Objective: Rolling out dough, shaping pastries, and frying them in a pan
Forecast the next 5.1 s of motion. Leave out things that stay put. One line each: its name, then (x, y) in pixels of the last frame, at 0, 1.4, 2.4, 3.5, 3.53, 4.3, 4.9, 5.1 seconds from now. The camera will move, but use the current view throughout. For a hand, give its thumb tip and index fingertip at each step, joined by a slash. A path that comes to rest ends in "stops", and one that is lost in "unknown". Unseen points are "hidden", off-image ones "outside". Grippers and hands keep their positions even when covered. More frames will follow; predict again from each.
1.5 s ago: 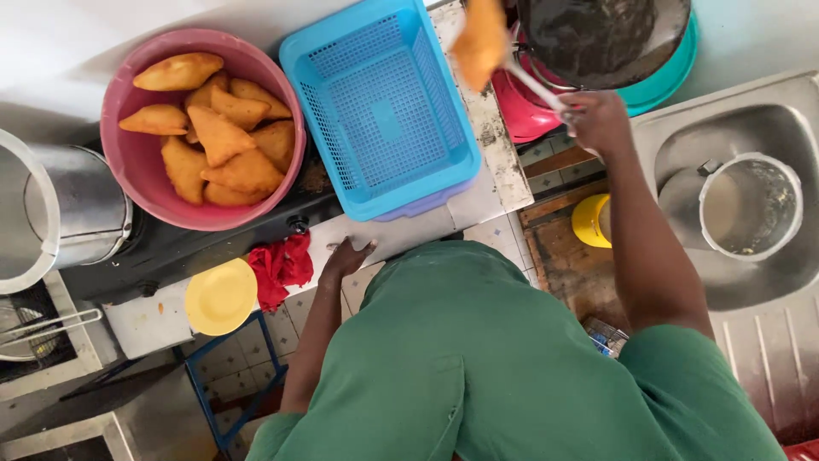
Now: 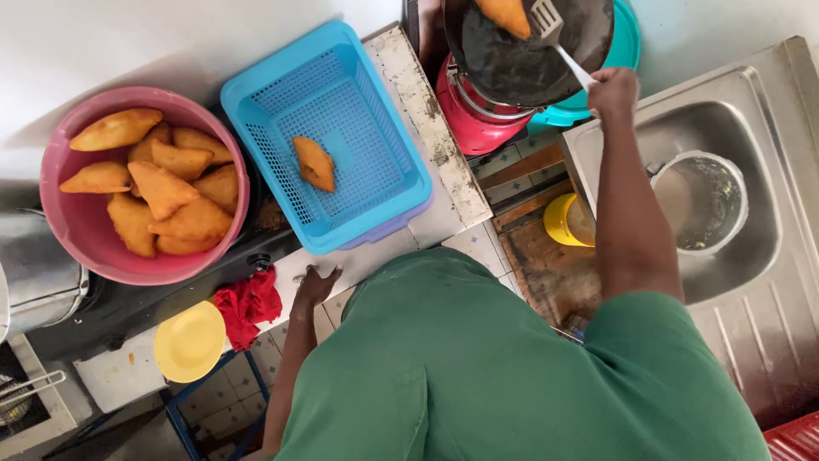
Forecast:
metal slotted spatula: (571, 61) (566, 85) (558, 101) (572, 97) (568, 100) (402, 119) (346, 159) (346, 159)
triangular fried pastry: (505, 14) (550, 39) (540, 50) (555, 48) (552, 51) (382, 65) (325, 110) (325, 110)
left hand: (342, 265)/(313, 267) (339, 270)/(311, 268) (338, 276)/(311, 273) (336, 276)/(311, 272) (336, 276)/(312, 272) (326, 285)/(309, 277) (304, 313)/(297, 306) (301, 335)/(295, 331)
right hand: (593, 84)/(591, 78) (596, 109)/(592, 109) (595, 127)/(595, 121) (615, 125)/(607, 114) (613, 129)/(603, 120) (474, 135)/(468, 118) (419, 152)/(427, 153) (393, 182)/(400, 186)

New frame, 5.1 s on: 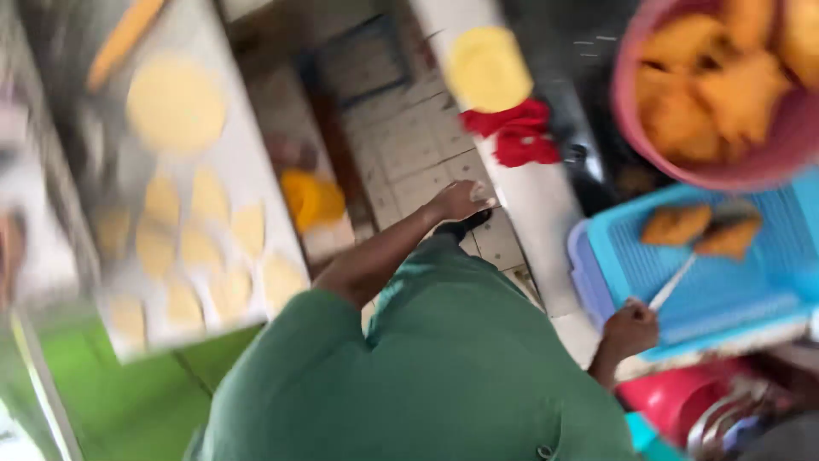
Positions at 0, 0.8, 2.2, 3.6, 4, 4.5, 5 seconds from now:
rounded raw dough wedge: (283, 280) (283, 280) (283, 289) (234, 308) (234, 308) (242, 306) (268, 295)
left hand: (495, 205)/(487, 191) (374, 288)/(375, 281) (202, 305)/(220, 298) (177, 332)/(206, 312) (181, 323)/(203, 307) (192, 315)/(210, 302) (214, 299)/(238, 283)
right hand: (638, 300)/(634, 307) (449, 274)/(447, 268) (294, 293)/(299, 286) (240, 342)/(247, 295) (258, 355)/(253, 308) (275, 314)/(274, 289) (298, 292)/(300, 286)

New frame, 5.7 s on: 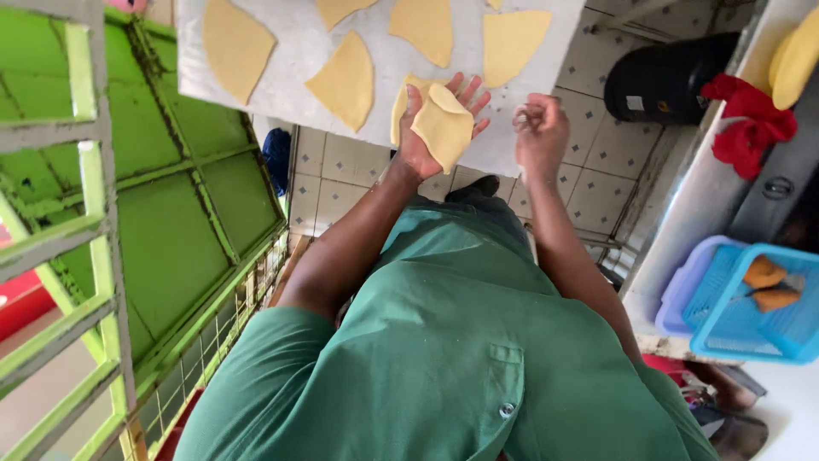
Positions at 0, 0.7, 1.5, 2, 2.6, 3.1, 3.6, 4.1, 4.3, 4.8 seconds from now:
rounded raw dough wedge: (443, 127) (415, 119) (448, 101) (564, 194) (723, 373) (757, 458) (764, 439) (769, 424) (770, 424) (758, 434)
triangular raw dough wedge: (512, 44) (512, 46) (473, 105) (557, 195) (662, 351) (668, 420) outside (660, 443) (653, 435) outside
left hand: (409, 86)/(461, 74) (362, 93)/(433, 78) (415, 64)/(485, 67) (569, 137)/(588, 190) (728, 323)/(698, 363) (761, 420)/(720, 439) (781, 402)/(737, 417) (786, 389)/(741, 401) (788, 389)/(741, 400) (770, 393)/(733, 417)
right hand: (521, 109)/(525, 98) (519, 39)/(553, 16) (483, 128)/(485, 117) (567, 206)/(584, 185) (641, 357)/(638, 349) (667, 421)/(660, 419) outside (670, 448)/(668, 452) (648, 444)/(652, 455) (684, 456)/(686, 448)

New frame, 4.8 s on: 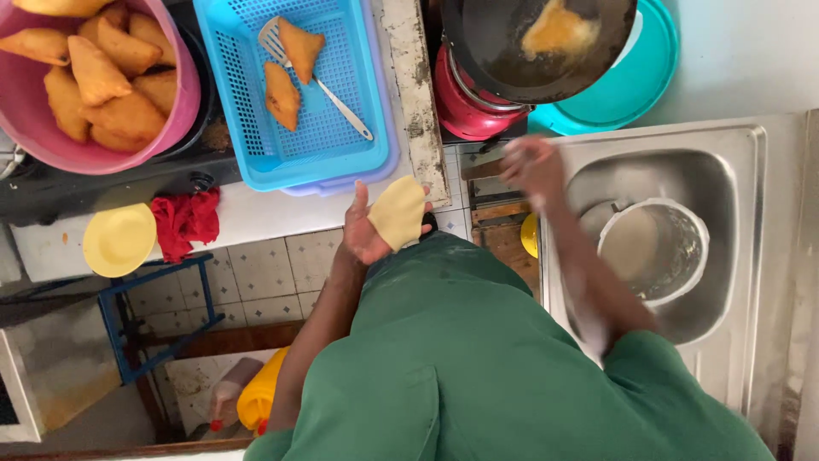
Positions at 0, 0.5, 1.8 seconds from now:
rounded raw dough wedge: (398, 213) (446, 207) (556, 76)
left hand: (358, 183)/(415, 181) (414, 168)/(461, 184) (341, 216)/(377, 207)
right hand: (524, 144)/(509, 149) (480, 179)/(438, 185) (583, 85)/(592, 69)

